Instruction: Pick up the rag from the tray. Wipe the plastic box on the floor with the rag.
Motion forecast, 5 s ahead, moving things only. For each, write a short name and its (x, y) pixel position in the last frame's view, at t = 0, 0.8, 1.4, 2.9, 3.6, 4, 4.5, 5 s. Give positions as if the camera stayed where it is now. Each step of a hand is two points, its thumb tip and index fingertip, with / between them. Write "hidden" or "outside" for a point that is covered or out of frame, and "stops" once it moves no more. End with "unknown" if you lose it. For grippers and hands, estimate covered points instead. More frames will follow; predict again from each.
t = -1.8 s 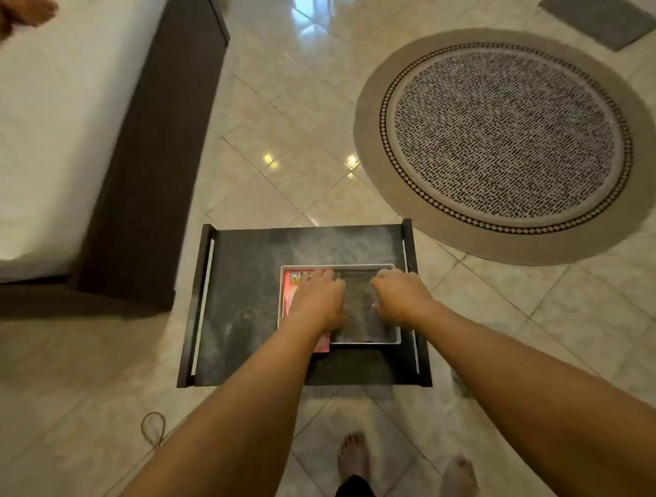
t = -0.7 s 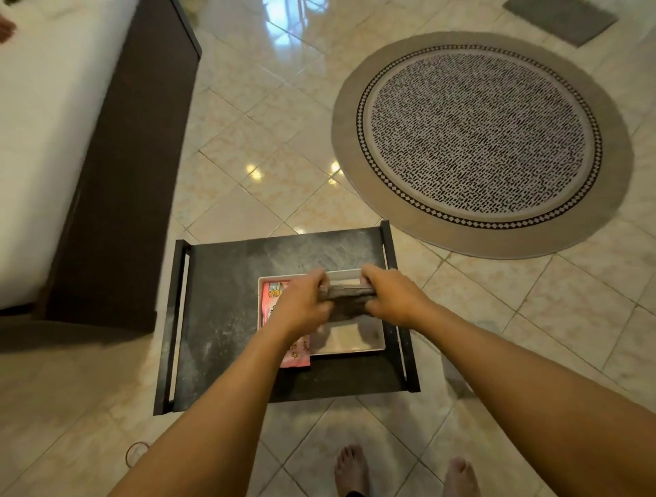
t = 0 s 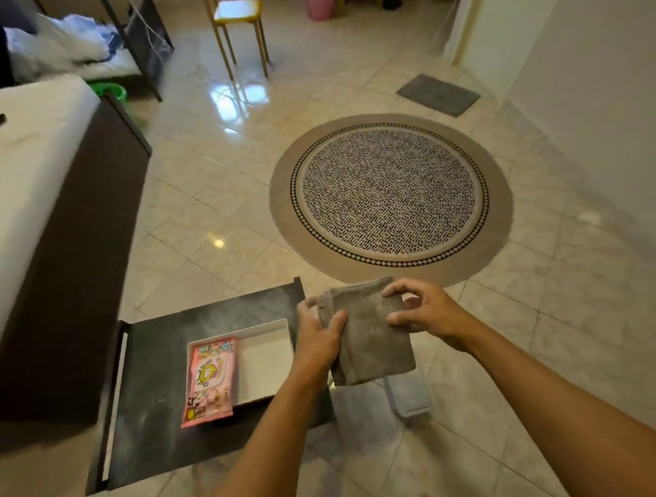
folded gray rag: (366, 331) (406, 382) (402, 395) (397, 390) (392, 390) (396, 399) (392, 401) (393, 404)
small white lidded plastic box: (408, 387) (408, 387) (408, 387) (396, 391) (393, 389) (391, 382) stops
left hand: (347, 310)/(323, 292) (400, 382)/(392, 359) (397, 395)/(390, 368) (415, 385)/(410, 362) (404, 394)/(396, 368) (413, 404)/(405, 377) (406, 407)/(394, 380) (410, 408)/(409, 384)
right hand: (389, 319)/(383, 299) (420, 379)/(408, 357) (424, 400)/(419, 367) (421, 394)/(414, 361) (415, 390)/(409, 359) (415, 394)/(409, 360) stops

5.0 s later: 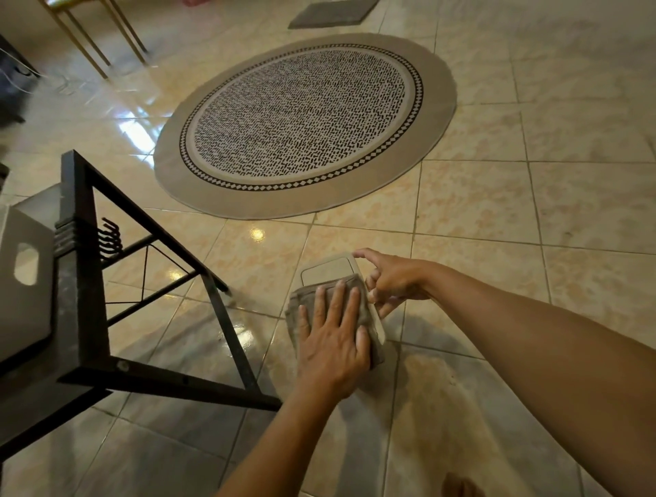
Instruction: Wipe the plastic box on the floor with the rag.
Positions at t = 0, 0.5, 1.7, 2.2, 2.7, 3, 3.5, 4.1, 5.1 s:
folded gray rag: (333, 328) (335, 307) (337, 330) (335, 335) (320, 301) (315, 297) (308, 324) (331, 337) (304, 300)
small white lidded plastic box: (342, 305) (344, 310) (338, 310) (337, 308) (336, 324) (332, 322) (330, 314) (329, 313) (323, 326)
left hand: (364, 323)/(351, 284) (366, 295)/(354, 259) (384, 317)/(355, 280) (356, 329)/(348, 289) (338, 289)/(327, 257) (340, 286)/(321, 253) (322, 315)/(302, 283) (364, 330)/(335, 294) (326, 287)/(311, 256)
right hand: (375, 301)/(347, 253) (376, 303)/(347, 253) (369, 300)/(343, 256) (367, 305)/(343, 256) (363, 304)/(338, 255) (362, 304)/(339, 255) (358, 303)/(335, 257) (357, 310)/(334, 257) (354, 308)/(332, 260)

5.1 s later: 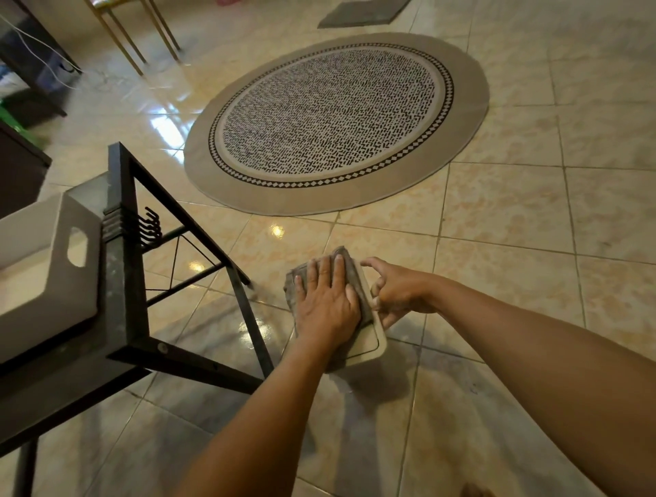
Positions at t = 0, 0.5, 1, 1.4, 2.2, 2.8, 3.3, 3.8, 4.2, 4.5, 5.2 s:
folded gray rag: (328, 297) (332, 345) (337, 331) (332, 335) (325, 340) (329, 340) (323, 325) (316, 323) (319, 321) (305, 325) (301, 327)
small white lidded plastic box: (346, 324) (345, 314) (345, 314) (345, 313) (343, 316) (349, 306) (367, 309) (354, 321) (348, 322) (344, 321) (339, 318)
left hand: (351, 285)/(337, 254) (354, 339)/(332, 303) (368, 319)/(350, 282) (352, 325)/(333, 289) (347, 328)/(322, 294) (364, 330)/(342, 293) (357, 313)/(350, 277) (346, 305)/(339, 272) (351, 306)/(336, 272) (333, 314)/(321, 279) (321, 311)/(306, 277)
right hand: (378, 307)/(357, 259) (372, 307)/(353, 259) (378, 314)/(351, 260) (371, 309)/(351, 261) (369, 309)/(349, 262) (377, 309)/(368, 254) (397, 271)/(385, 262) (388, 305)/(366, 274) (382, 304)/(364, 274) (382, 305)/(362, 272) (375, 302)/(357, 272)

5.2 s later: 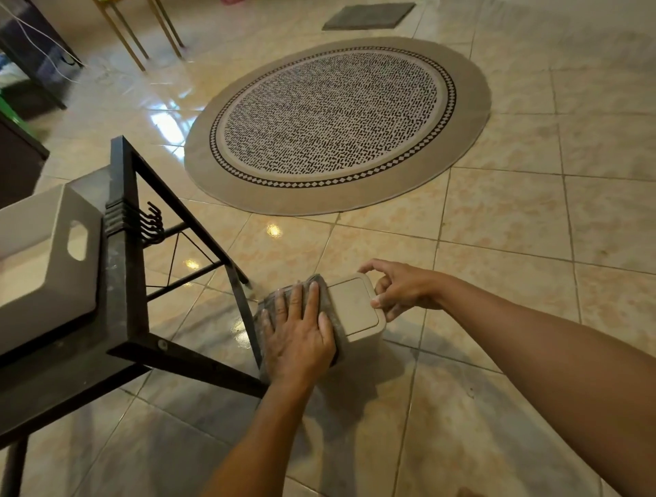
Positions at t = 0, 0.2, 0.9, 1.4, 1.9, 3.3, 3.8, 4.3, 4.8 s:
folded gray rag: (300, 328) (339, 323) (299, 337) (331, 322) (316, 315) (321, 309) (332, 301) (328, 302) (262, 260)
small white lidded plastic box: (338, 320) (328, 327) (327, 320) (321, 323) (325, 313) (339, 311) (351, 297) (354, 291) (343, 327)
left hand: (321, 312)/(307, 278) (372, 316)/(358, 278) (319, 318)/(294, 285) (365, 317)/(344, 278) (341, 302)/(319, 269) (353, 296)/(331, 261) (338, 274)/(298, 249) (319, 293)/(315, 295) (263, 234)/(239, 214)
right hand: (375, 304)/(358, 273) (379, 307)/(358, 280) (369, 299)/(351, 272) (373, 301)/(351, 274) (372, 303)/(357, 273) (375, 317)/(351, 266) (382, 303)/(363, 259) (387, 295)/(368, 254) (270, 240)/(295, 195)

